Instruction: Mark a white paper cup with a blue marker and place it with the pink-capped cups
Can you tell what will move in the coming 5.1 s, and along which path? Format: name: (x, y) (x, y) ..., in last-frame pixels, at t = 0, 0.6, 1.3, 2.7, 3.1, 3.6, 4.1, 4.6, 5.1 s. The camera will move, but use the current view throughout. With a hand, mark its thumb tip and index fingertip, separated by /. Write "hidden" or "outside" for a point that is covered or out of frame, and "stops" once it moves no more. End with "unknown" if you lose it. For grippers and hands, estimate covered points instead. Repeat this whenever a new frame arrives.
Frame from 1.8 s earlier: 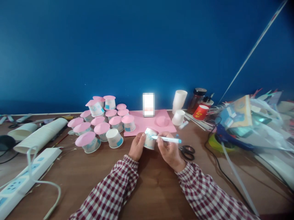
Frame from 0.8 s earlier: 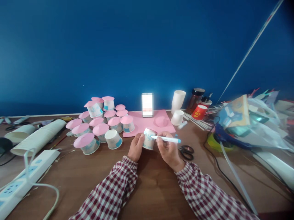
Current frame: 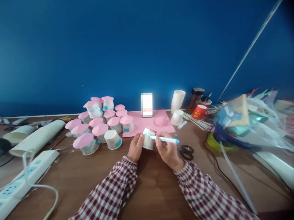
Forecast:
white paper cup with blue markings: (149, 139) (148, 139) (148, 138) (146, 135) (146, 135) (142, 133) stops
blue and white marker: (165, 139) (165, 139) (166, 139) (161, 140) (162, 140) (163, 141) (161, 140) (159, 140) (156, 140)
left hand: (144, 134)/(147, 136) (143, 134)/(146, 135) (142, 133)/(146, 136) (139, 132)/(144, 131) (146, 138)/(145, 130) (147, 139)/(142, 131) (146, 138)/(141, 131) stops
right hand: (157, 139)/(157, 138) (157, 138)/(157, 138) (158, 137)/(158, 138) (155, 139)/(155, 132) (157, 138)/(155, 132) (159, 137)/(158, 131) unknown

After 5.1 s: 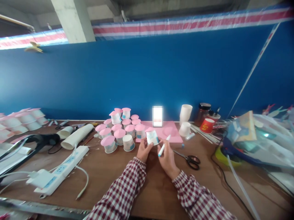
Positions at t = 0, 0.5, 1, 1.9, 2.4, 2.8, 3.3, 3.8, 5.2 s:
blue and white marker: (164, 146) (166, 146) (160, 151) (165, 149) (164, 149) (163, 150) stops
left hand: (152, 143)/(150, 137) (150, 140)/(149, 136) (147, 138)/(150, 138) (145, 139)/(151, 139) (146, 139)/(150, 138) (145, 139)/(149, 138) (145, 140)/(150, 138) (146, 140)/(151, 139) (149, 143)/(154, 141)
right hand: (159, 146)/(159, 142) (160, 146)/(161, 141) (157, 151)/(153, 145) (162, 148)/(161, 142) (161, 149)/(160, 143) (160, 151)/(159, 144) stops

